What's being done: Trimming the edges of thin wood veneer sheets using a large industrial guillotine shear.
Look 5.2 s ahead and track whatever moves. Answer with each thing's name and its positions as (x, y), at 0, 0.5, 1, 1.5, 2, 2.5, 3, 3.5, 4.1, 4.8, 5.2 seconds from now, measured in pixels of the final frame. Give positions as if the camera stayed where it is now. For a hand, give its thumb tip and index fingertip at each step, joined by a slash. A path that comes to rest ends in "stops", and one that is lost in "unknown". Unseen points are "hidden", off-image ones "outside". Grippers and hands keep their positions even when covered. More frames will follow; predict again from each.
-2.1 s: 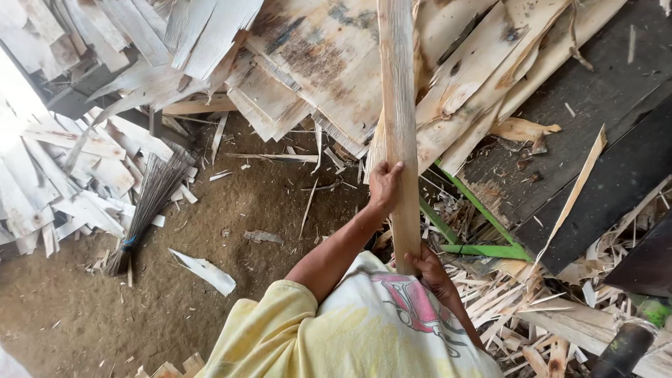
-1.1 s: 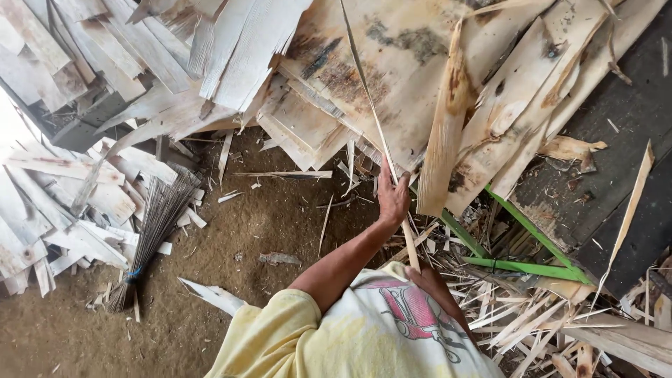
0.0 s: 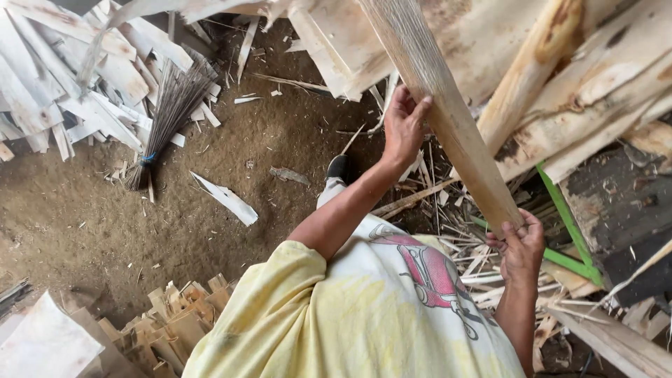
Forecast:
long narrow pale veneer strip: (433, 89) outside outside outside hidden hidden hidden hidden hidden hidden hidden
tan veneer strip with brown knot: (527, 73) (527, 73) (527, 73) (527, 73) (554, 103) (552, 108) (580, 164) (582, 253) (616, 272) (622, 226) (622, 231)
left hand: (425, 101)/(421, 91) (289, 96)/(313, 96) (447, 139)/(454, 139) (426, 121)/(428, 117) (448, 164)/(445, 162) (471, 177)/(468, 171) (522, 197)/(520, 185) (518, 233)/(542, 227) (577, 222)/(578, 220) (628, 200)/(634, 200) (634, 200)/(632, 205)
right hand: (503, 224)/(517, 215) (326, 139)/(314, 117) (446, 173)/(446, 162) (426, 190)/(428, 176) (466, 195)/(507, 181) (491, 197)/(510, 185) (493, 241)/(507, 228) (469, 276)/(470, 266) outside outside (583, 366)/(604, 365)

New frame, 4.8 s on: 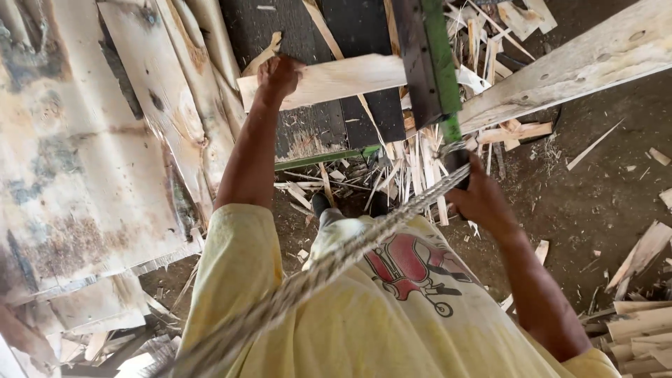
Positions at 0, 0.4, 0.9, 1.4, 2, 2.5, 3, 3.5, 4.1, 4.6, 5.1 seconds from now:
tan veneer strip with brown knot: (331, 81) (334, 79) (315, 73) (283, 61) (357, 80) (386, 126) (336, 103) (337, 107) (358, 102) (367, 64) (370, 47)
green guillotine blade arm with black handle: (435, 65) (426, 71) (427, 52) (429, 49) (429, 53) (429, 54) (436, 55) (433, 52) (431, 54) (426, 51) (414, 51)
left hand: (300, 78)/(302, 68) (302, 68)/(309, 69) (315, 111)/(302, 77) (285, 84)/(286, 90) (355, 115)/(358, 120) (374, 140)/(375, 142) (326, 134)/(328, 145) (335, 136)/(337, 148) (358, 127)/(355, 135) (366, 92)/(347, 75) (369, 60)/(352, 45)
right hand: (445, 190)/(456, 154) (442, 190)/(450, 166) (440, 180)/(452, 159) (449, 187)/(450, 164) (446, 188)/(451, 161) (447, 185)/(448, 163) (443, 182)/(447, 160) (434, 182)/(448, 160) (434, 179)/(445, 156) (442, 185)/(449, 143) (435, 187)/(443, 148)

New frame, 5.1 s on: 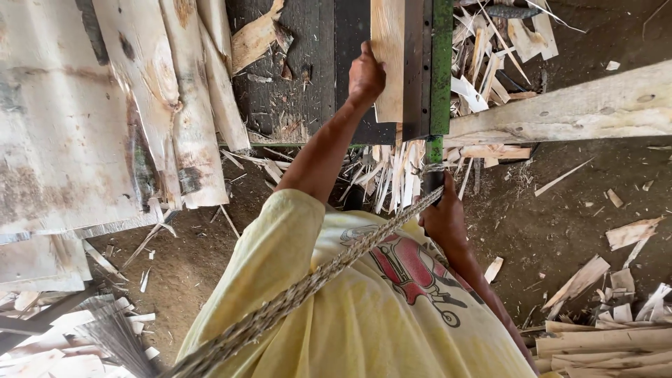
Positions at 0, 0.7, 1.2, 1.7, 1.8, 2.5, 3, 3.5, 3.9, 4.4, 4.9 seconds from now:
tan veneer strip with brown knot: (388, 53) (390, 71) (375, 67) (353, 56) (353, 51) (345, 78) (270, 140) outside hidden hidden hidden
green guillotine blade arm with black handle: (433, 68) (453, 83) (426, 88) (431, 72) (430, 69) (446, 56) (441, 87) hidden hidden hidden hidden
left hand: (382, 63)/(368, 44) (381, 64)/(366, 43) (372, 58)/(358, 35) (358, 95)/(328, 67) (363, 111)/(329, 71) (344, 132)/(338, 116) (288, 189)/(282, 177) (39, 333)/(31, 313) outside (110, 247)/(123, 240) (65, 267)/(76, 259)
right hand: (425, 207)/(441, 170) (439, 210)/(455, 182) (416, 204)/(426, 178) (423, 204)/(433, 179) (424, 205)/(433, 180) (437, 198)/(438, 178) (342, 216)/(338, 200) (235, 243)/(234, 229) (205, 247)/(200, 232) (207, 228)/(204, 212) (181, 231)/(182, 219)

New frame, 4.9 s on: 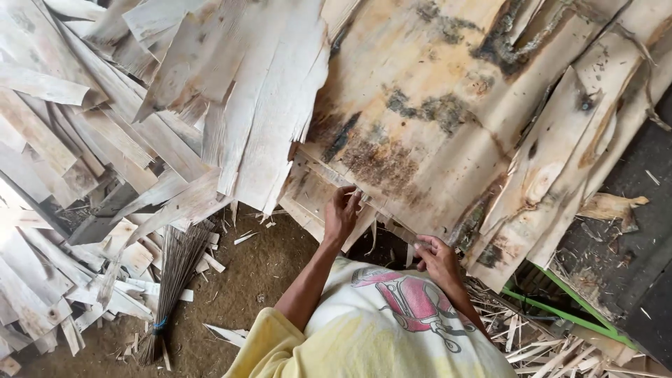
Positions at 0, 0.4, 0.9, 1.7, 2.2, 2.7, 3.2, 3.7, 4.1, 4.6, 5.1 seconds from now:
wide cracked veneer sheet with jagged edges: (268, 94) (273, 63) (301, 61) (335, 66) (361, 50) (388, 66) (377, 67) (402, 78) (421, 103) (360, 22) (360, 22)
long veneer sheet with one wavy edge: (213, 134) (213, 134) (213, 134) (213, 134) (213, 134) (213, 134) (206, 11) (289, 14) (387, 63) (437, 60) (426, 62)
left hand: (355, 193)/(355, 192) (258, 147)/(258, 140) (253, 163)/(251, 162) (327, 155)/(331, 160) (336, 118)/(342, 118) (224, 112)/(207, 99) (204, 105)/(204, 98) (264, 131)/(268, 114) (321, 177)/(330, 147) (344, 200)/(363, 170) (346, 201)/(364, 162)
right hand: (417, 249)/(418, 240) (343, 202)/(344, 190) (316, 178)/(320, 158) (377, 182)/(372, 175) (384, 172)/(388, 160) (385, 177)/(415, 176) (386, 182)/(416, 181) (395, 191)/(422, 190) (399, 186)/(428, 182) (415, 129)/(430, 124) (417, 119)/(419, 127)

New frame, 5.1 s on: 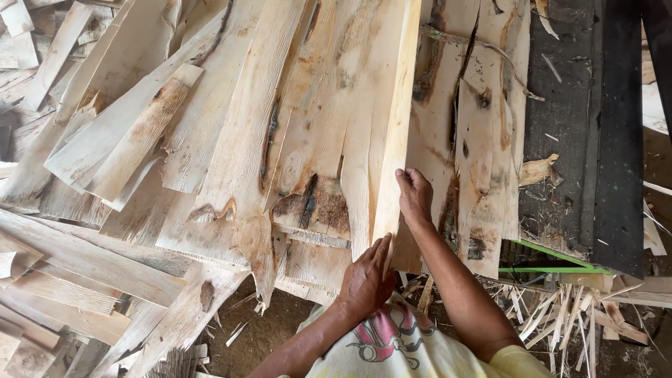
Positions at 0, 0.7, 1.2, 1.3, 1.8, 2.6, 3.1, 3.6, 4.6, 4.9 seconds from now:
wide cracked veneer sheet with jagged edges: (365, 131) (365, 131) (365, 131) (365, 131) (388, 152) (417, 142) (412, 164) (390, 182) (317, 229) (308, 253)
long veneer sheet with one wavy edge: (398, 131) (393, 150) (395, 167) (391, 167) (344, 127) (364, 139) (363, 152) (336, 170) (275, 203) (276, 234)
left hand: (389, 275)/(393, 236) (380, 192)/(372, 174) (376, 218)/(376, 193) (376, 218)/(375, 197) (312, 163)/(308, 157) (324, 180)/(315, 174) (323, 192)/(314, 192) (300, 219)/(294, 203) (235, 223)/(248, 220) (237, 229)/(247, 232)
right hand: (396, 171)/(397, 174) (386, 204)/(387, 185) (396, 232)/(404, 219) (397, 228)/(402, 218) (379, 205)/(391, 192) (396, 211)/(421, 187) (427, 219)/(435, 210) (400, 234)/(413, 242) (397, 244)/(366, 244) (399, 280)/(385, 265)

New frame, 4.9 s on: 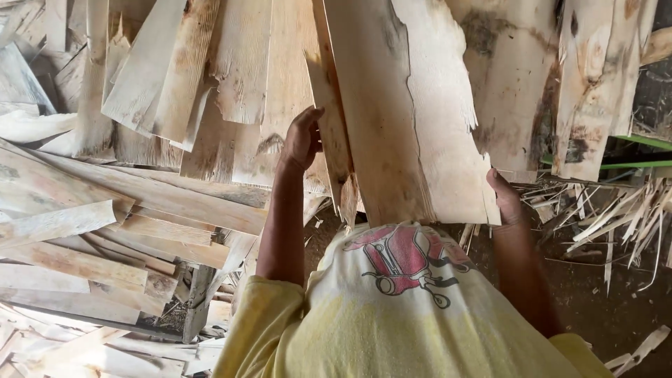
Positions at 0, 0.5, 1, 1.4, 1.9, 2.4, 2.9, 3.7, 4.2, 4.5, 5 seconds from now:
wide cracked veneer sheet with jagged edges: (441, 100) (444, 100) (457, 80) (447, 70) (430, 69) (326, 143) outside outside outside outside hidden
long veneer sheet with one wavy edge: (378, 100) (390, 99) (392, 72) (387, 65) (364, 79) (256, 194) outside outside outside outside hidden
left hand: (320, 109)/(329, 114) (326, 100)/(336, 99) (352, 108)/(346, 103) (352, 105)/(353, 93) (328, 115)/(323, 101) (251, 202)/(247, 191) (258, 370)/(248, 353) outside outside (306, 324)/(289, 309) (332, 180)/(316, 166)
right hand: (497, 166)/(474, 155) (469, 192)/(471, 173) (459, 197)/(462, 177) (454, 196)/(465, 186) (456, 185)/(463, 181) (423, 183)/(423, 166) (411, 250)/(401, 235) (330, 321)/(327, 304) outside/(326, 377) (322, 297)/(324, 293) (351, 175)/(351, 158)

